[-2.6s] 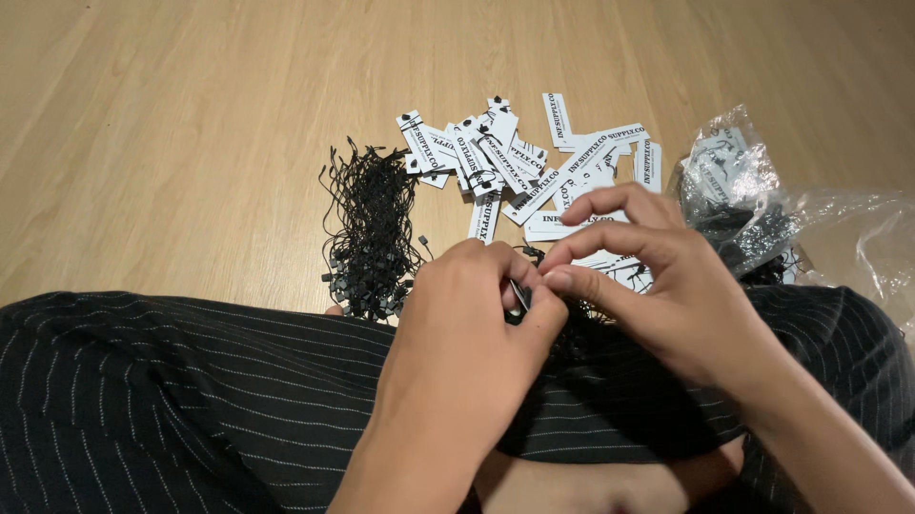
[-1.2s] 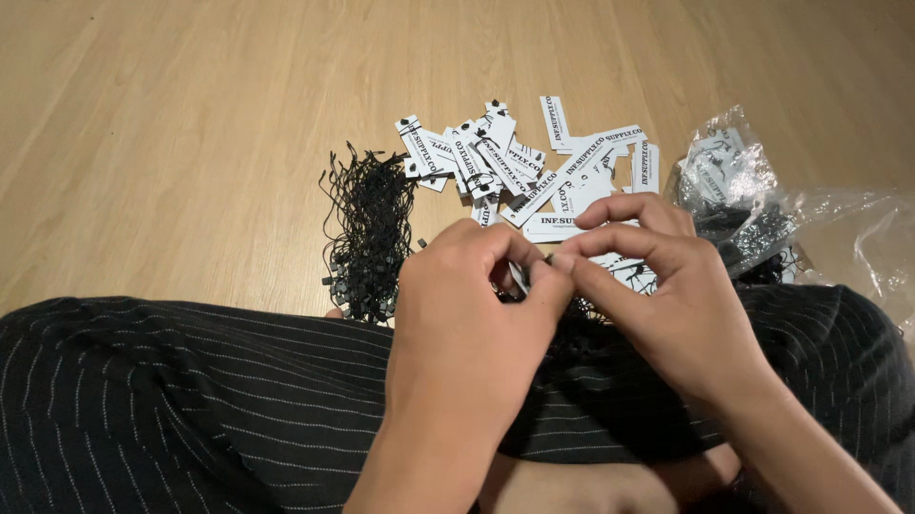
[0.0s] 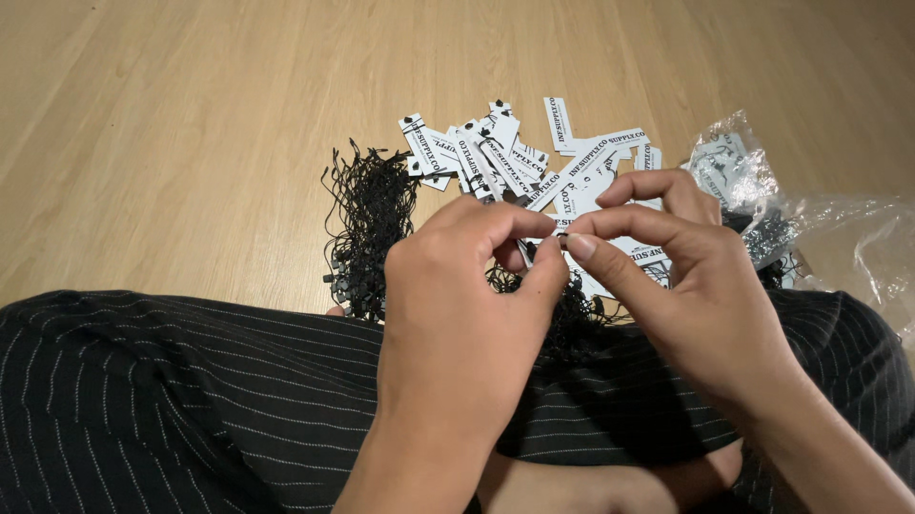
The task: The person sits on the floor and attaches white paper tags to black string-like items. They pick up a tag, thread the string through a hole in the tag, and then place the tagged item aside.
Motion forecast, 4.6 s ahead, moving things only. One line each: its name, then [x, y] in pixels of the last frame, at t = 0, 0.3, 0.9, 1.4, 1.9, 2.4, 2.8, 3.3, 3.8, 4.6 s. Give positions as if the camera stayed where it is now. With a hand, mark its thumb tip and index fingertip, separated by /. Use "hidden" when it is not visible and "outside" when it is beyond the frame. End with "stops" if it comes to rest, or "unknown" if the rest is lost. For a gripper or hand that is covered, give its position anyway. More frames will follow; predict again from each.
white paper tag: [525, 256] [528, 262] [553, 260] [521, 264] [494, 282] [522, 256] [527, 266] [522, 346] [538, 344] [526, 325]
black tag string: [562, 238] [561, 240] [594, 229] [564, 255] [531, 256] hidden hidden hidden [543, 265] [490, 267]
left hand: [561, 240]/[559, 234] [560, 243]/[553, 264] [589, 259]/[588, 249] [552, 262]/[561, 274] [516, 283]/[534, 282] [522, 292]/[547, 261] [520, 312]/[521, 262] [505, 310]/[522, 324] [544, 308]/[538, 287] [491, 277]/[502, 283]
right hand: [577, 246]/[565, 243] [575, 253]/[570, 243] [614, 236]/[604, 239] [590, 223]/[549, 203] [603, 246]/[575, 257] [534, 262]/[538, 227] [527, 302]/[519, 285] [507, 300]/[504, 322] [574, 237]/[570, 243] [529, 284]/[524, 282]

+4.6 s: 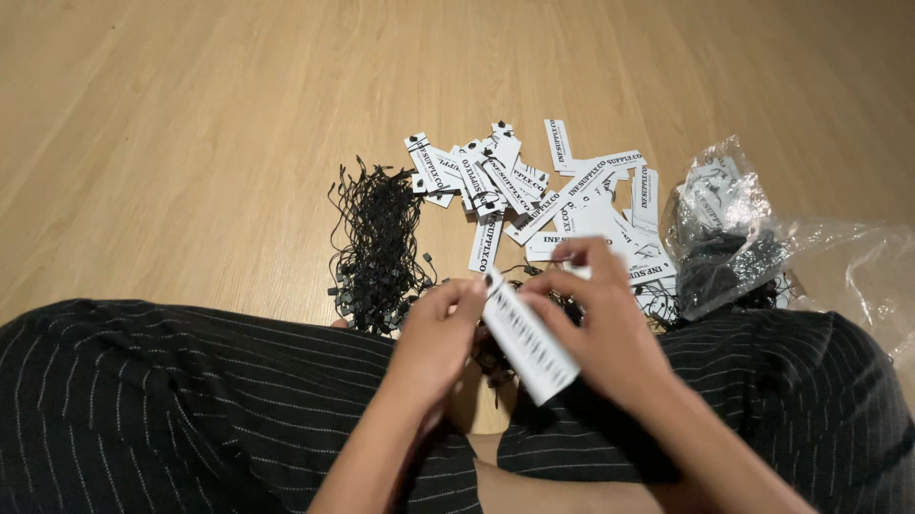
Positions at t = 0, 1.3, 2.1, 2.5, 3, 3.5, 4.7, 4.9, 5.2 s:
white paper tag: [528, 340] [520, 342] [493, 279] [504, 219] [489, 288] [521, 191] [512, 184] stops
black tag string: [493, 283] [502, 308] [479, 279] [492, 219] [468, 282] [504, 170] hidden hidden hidden
black tag string: hidden hidden hidden hidden hidden hidden [506, 298] [514, 278] [526, 284]
left hand: [494, 293]/[504, 298] [487, 301]/[487, 309] [477, 277]/[464, 270] [485, 222]/[476, 209] [496, 275]/[482, 270] [481, 275]/[483, 268] [498, 293]/[493, 307] [475, 290]/[471, 300] [521, 292]/[529, 278]
right hand: [531, 300]/[526, 298] [523, 313]/[521, 318] [493, 300]/[501, 294] [516, 230]/[514, 224] [507, 296]/[510, 297] [534, 187]/[546, 180] [517, 304]/[515, 296] [567, 270]/[557, 274] [538, 289]/[527, 276]

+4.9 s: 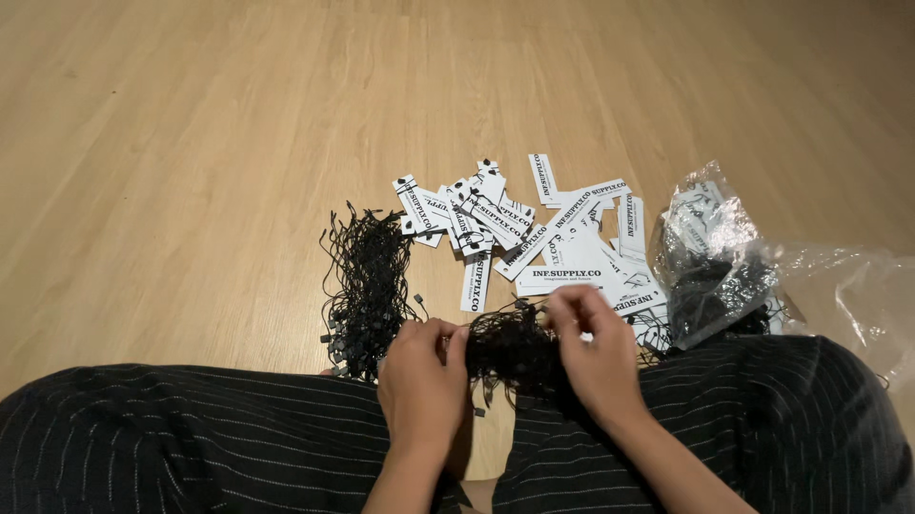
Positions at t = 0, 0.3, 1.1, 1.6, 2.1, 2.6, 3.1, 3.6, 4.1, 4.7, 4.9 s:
black tag string: [500, 317] [511, 324] [502, 339] [464, 319] [508, 330] [438, 290] [522, 355] [493, 352] hidden hidden hidden
left hand: [462, 330]/[460, 340] [505, 334]/[513, 317] [498, 340]/[495, 366] [446, 305]/[462, 323] [502, 322]/[504, 326] [434, 293]/[453, 298] [526, 354]/[530, 352] [501, 343]/[504, 339] [473, 323]/[475, 325] [491, 344]/[488, 343] [492, 346]/[492, 347]
right hand: [552, 306]/[543, 311] [523, 329]/[512, 316] [502, 348]/[498, 336] [644, 295]/[639, 298] [526, 385]/[499, 365] [528, 385]/[511, 386] [526, 351]/[517, 336] [612, 332]/[613, 294] [595, 361]/[614, 352] [589, 356]/[602, 335] [590, 361]/[610, 349]

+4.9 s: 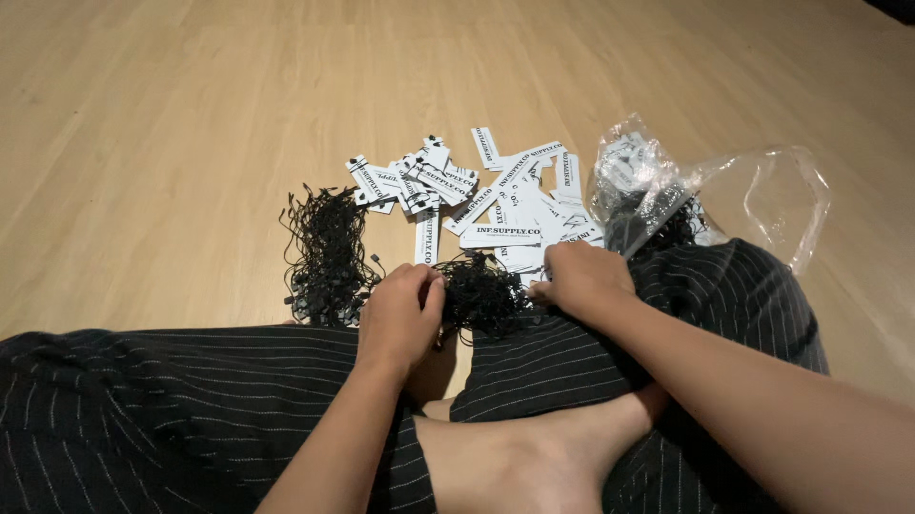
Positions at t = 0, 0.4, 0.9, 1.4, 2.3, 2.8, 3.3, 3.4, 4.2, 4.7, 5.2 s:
white paper tag: [502, 236] [502, 236] [502, 236] [502, 236] [514, 248] [535, 185] [444, 248] [430, 257] [471, 290] [477, 290] [478, 295]
left hand: [441, 283]/[444, 289] [444, 285]/[446, 292] [445, 288]/[447, 294] [444, 287]/[446, 294] [445, 288]/[448, 294] [452, 273]/[449, 271] [435, 243]/[451, 251] [424, 243]/[427, 247] [481, 293]/[482, 283] [473, 290]/[485, 279] [474, 294]/[487, 279]
right hand: [536, 291]/[555, 281] [545, 279]/[566, 273] [550, 278]/[568, 274] [548, 265]/[545, 231] [540, 272]/[549, 251] [553, 220]/[555, 239] [481, 297]/[469, 280] [483, 292]/[470, 272] [493, 284]/[478, 252] [492, 293]/[477, 268] [481, 288]/[479, 255]

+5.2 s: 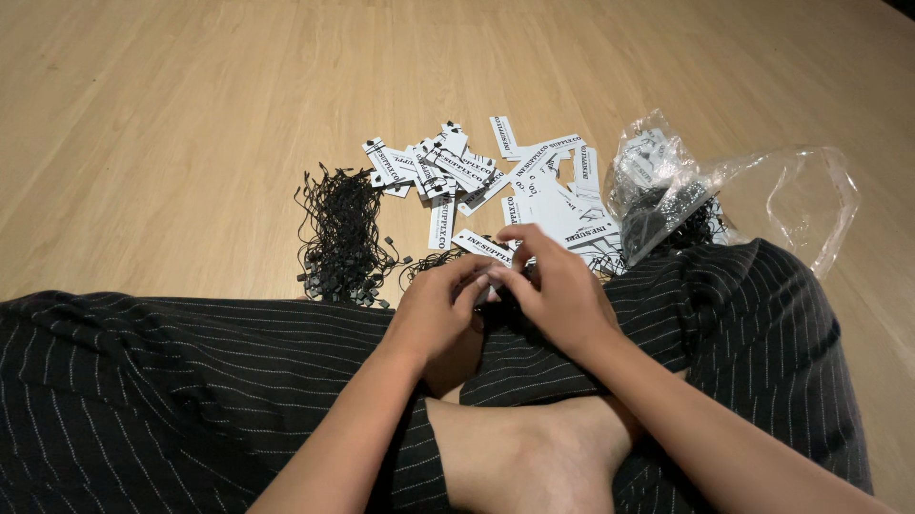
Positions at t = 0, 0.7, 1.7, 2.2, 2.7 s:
white paper tag: [493, 283] [504, 267] [492, 287] [487, 297] [495, 303]
left hand: [490, 282]/[504, 267] [493, 274]/[506, 248] [496, 256]/[488, 270] [486, 263]/[482, 264] [499, 275]/[486, 276]
right hand: [498, 275]/[498, 243] [508, 258]/[508, 266] [489, 273]/[498, 296] [510, 255]/[508, 259] [508, 256]/[507, 257]

